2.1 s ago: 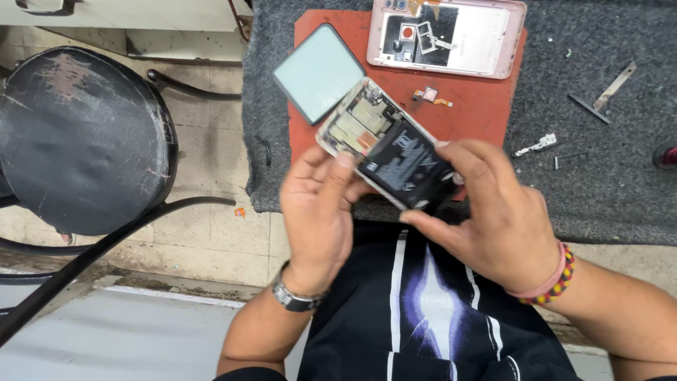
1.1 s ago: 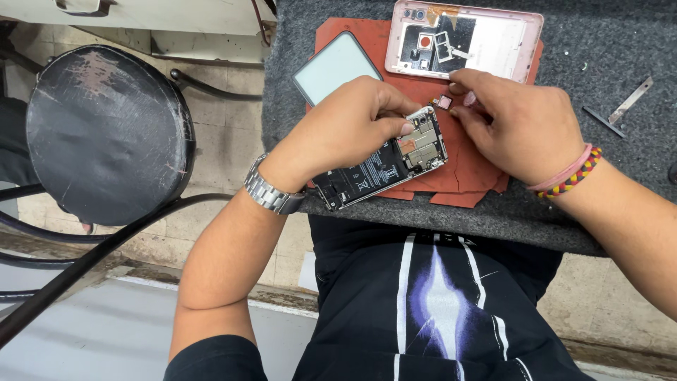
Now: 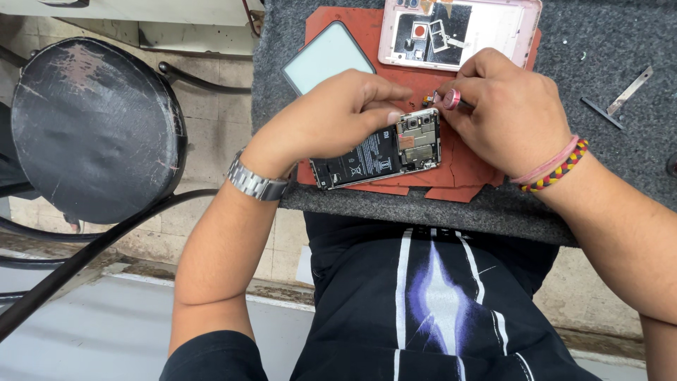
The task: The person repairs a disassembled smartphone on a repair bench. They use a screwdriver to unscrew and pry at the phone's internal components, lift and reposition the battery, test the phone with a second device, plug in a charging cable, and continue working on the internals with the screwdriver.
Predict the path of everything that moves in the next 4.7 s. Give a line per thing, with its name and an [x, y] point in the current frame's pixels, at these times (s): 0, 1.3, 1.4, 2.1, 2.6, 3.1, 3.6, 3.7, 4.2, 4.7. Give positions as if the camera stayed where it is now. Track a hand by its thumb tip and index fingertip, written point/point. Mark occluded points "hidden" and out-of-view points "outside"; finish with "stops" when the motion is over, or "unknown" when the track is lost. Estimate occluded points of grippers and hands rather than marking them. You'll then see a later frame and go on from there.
disassembled white smartphone: [376, 151] [506, 274] stops
silver screwdriver with pink cap: [458, 103] [527, 154] [530, 169] [585, 166] [593, 177] [602, 194] [676, 233] outside [644, 255] [625, 273]
pink fingerprint sensor with orange flex cable: [435, 98] hidden hidden [523, 258] stops
left hand: [399, 115]/[411, 91] [477, 176]/[471, 132] [483, 197]/[478, 147] [513, 204]/[510, 162] [521, 208]/[524, 176] [540, 227]/[538, 192] [559, 274]/[556, 238] [564, 282]/[563, 246] [560, 302]/[560, 265] [560, 316]/[558, 278]
right hand: [441, 106]/[447, 96] [519, 148]/[493, 130] [514, 158]/[497, 143] [553, 159]/[550, 146] [560, 174]/[558, 160] [574, 191]/[570, 178] [647, 222]/[624, 214] outside/[664, 226] [603, 255]/[618, 248] [584, 274]/[599, 272]

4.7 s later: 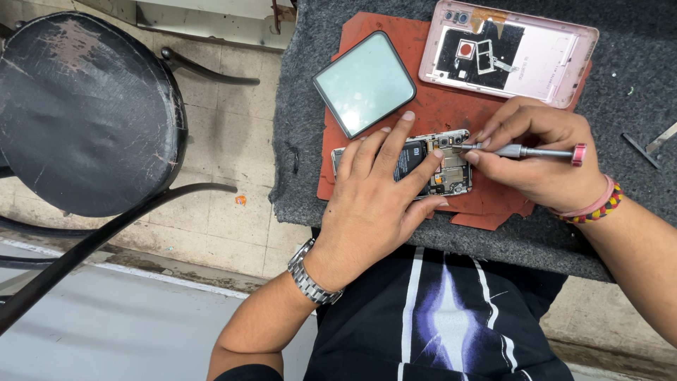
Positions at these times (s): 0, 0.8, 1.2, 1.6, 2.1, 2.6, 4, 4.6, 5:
disassembled white smartphone: [402, 167] [402, 167] [402, 167] [402, 167] [402, 167] [402, 167] [402, 167] [321, 96] [344, 98]
silver screwdriver with pink cap: [518, 151] [528, 173] [524, 172] [517, 170] [498, 158] [473, 136] [528, 19] [598, 113] [579, 111]
pink fingerprint sensor with orange flex cable: [437, 168] [437, 168] [437, 168] [437, 168] [437, 168] [437, 168] [437, 168] [351, 100] [369, 102]
left hand: [440, 205]/[439, 155] [453, 225]/[451, 176] [452, 225]/[445, 174] [444, 224]/[435, 170] [426, 212]/[414, 155] [401, 190]/[392, 133] [338, 124]/[339, 91] [343, 123]/[332, 64] [360, 133]/[361, 73]
right hand: [476, 160]/[490, 154] [486, 179]/[500, 176] [483, 177]/[497, 172] [474, 175]/[488, 170] [452, 160]/[468, 158] [429, 141]/[445, 136] [513, 29]/[516, 29] [594, 111]/[585, 115] [595, 103]/[585, 104]

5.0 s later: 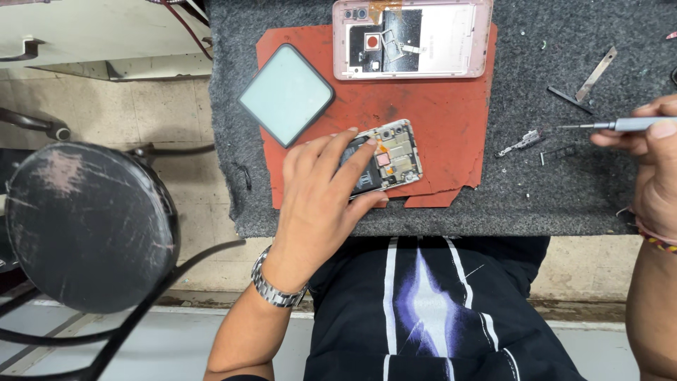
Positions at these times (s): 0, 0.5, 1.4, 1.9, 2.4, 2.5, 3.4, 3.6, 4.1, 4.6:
disassembled white smartphone: [354, 166] [384, 166] [417, 131] stops
silver screwdriver with pink cap: [638, 124] [627, 86] [522, 24] [455, 106] [527, 87] [526, 91] [512, 100] [505, 99] [528, 75] [502, 77]
pink fingerprint sensor with orange flex cable: [382, 160] [411, 164] [442, 131] stops
left hand: [381, 205]/[371, 144] [409, 198]/[393, 150] [385, 165]/[372, 129] [383, 159]/[372, 122] [399, 158]/[389, 124] [403, 158]/[392, 123] [430, 159]/[427, 131] [432, 157]/[428, 126] [430, 141]/[422, 116] [443, 131]/[436, 109]
right hand: [659, 114]/[643, 113] [651, 58]/[612, 65] [521, 29]/[526, 24] [454, 112]/[450, 96] [535, 79]/[521, 79] [528, 88]/[523, 86] [508, 104]/[504, 90] [500, 105]/[495, 88] [508, 77]/[504, 65] [498, 88]/[508, 67]

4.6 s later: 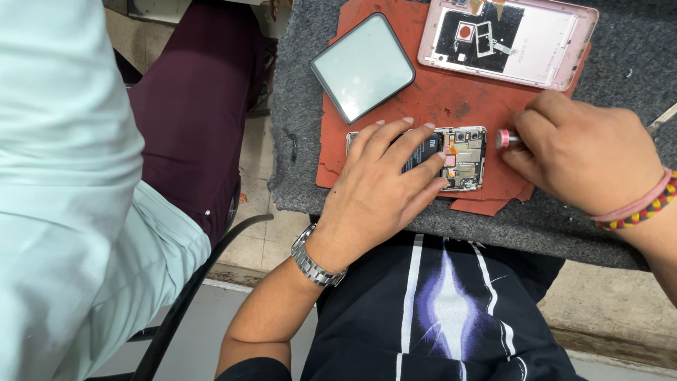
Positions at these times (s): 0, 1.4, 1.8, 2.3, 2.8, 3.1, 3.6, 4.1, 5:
silver screwdriver with pink cap: [515, 139] [479, 149] [528, 148] [499, 157] [494, 165] [492, 169] [481, 179] [464, 176] [432, 159]
left hand: [439, 187]/[436, 161] [446, 202]/[446, 173] [444, 203]/[445, 170] [435, 206]/[435, 172] [434, 209]/[434, 175] [433, 212]/[431, 178] [425, 213]/[425, 180] [421, 213]/[422, 179] [411, 204]/[412, 172]
right hand: [508, 149]/[524, 130] [474, 156]/[468, 144] [518, 148]/[518, 140] [487, 160]/[493, 152] [482, 168]/[487, 159] [478, 174]/[482, 165] [467, 189]/[466, 175] [450, 185]/[466, 167] [428, 183]/[436, 157]

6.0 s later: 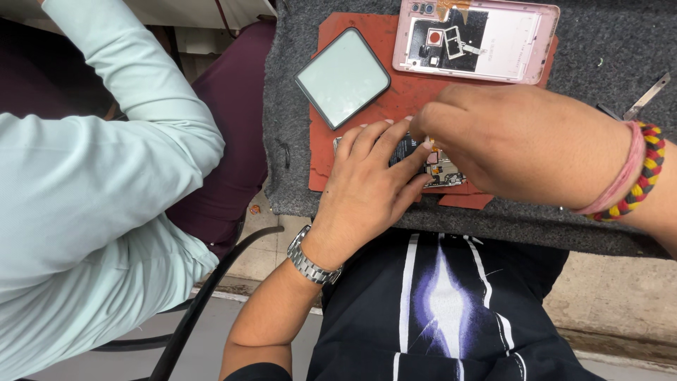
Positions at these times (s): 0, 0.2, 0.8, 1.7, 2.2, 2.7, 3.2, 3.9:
disassembled white smartphone: [400, 161] [400, 161] [400, 161] [431, 165] [434, 161] [482, 145] [521, 157] [476, 184]
silver screwdriver with pink cap: [487, 115] [490, 109] outside [657, 187] [647, 190] [594, 172] [607, 177] [626, 186]
pink fingerprint sensor with orange flex cable: [433, 158] [433, 158] [433, 158] [506, 188] [504, 180] [547, 139] [588, 119] hidden
left hand: [426, 180]/[426, 145] [419, 179]/[418, 144] [408, 176]/[414, 114] [411, 177]/[420, 112] [415, 168]/[411, 121] [445, 183]/[442, 136] [497, 200]/[494, 168] [459, 175]/[450, 152]
right hand: [451, 152]/[425, 125] [485, 131]/[462, 80] outside [638, 183]/[639, 158] [618, 179]/[622, 155] [578, 182]/[585, 151] [550, 190]/[515, 159] [520, 185]/[466, 194]

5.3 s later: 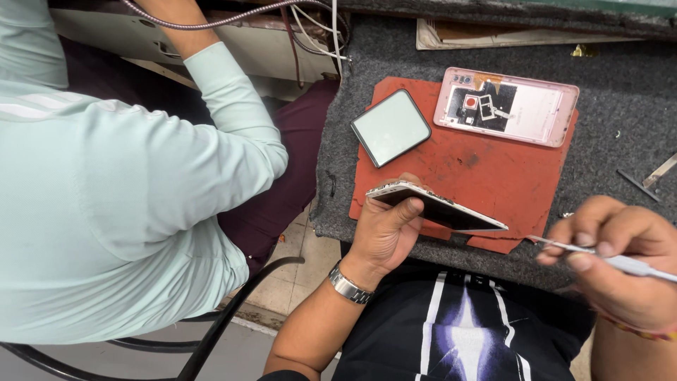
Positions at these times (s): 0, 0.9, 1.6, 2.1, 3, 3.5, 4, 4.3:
disassembled white smartphone: [436, 207] [446, 215] [501, 218] [612, 188] [598, 192] [597, 195] [597, 196] [602, 198]
silver screwdriver with pink cap: [624, 264] [555, 238] [577, 261] outside [669, 245] [671, 249] [674, 248] outside
folded flip phone with mint back and black case: [390, 128] [390, 128] [390, 128] [404, 121] [413, 151] [420, 156] [423, 145] [439, 156]
left hand: [417, 205]/[416, 189] [430, 218]/[426, 201] [479, 223]/[450, 160] [429, 132]/[408, 93] [389, 152]/[420, 130] [412, 165]/[421, 124] [457, 154]/[434, 116] [476, 164]/[458, 136]
right hand: [580, 257]/[604, 257] [502, 235]/[527, 235] [525, 238]/[530, 224] [615, 210]/[620, 196] [610, 211]/[616, 206] [612, 213]/[617, 210] [612, 214]/[619, 211] [617, 217]/[624, 214]

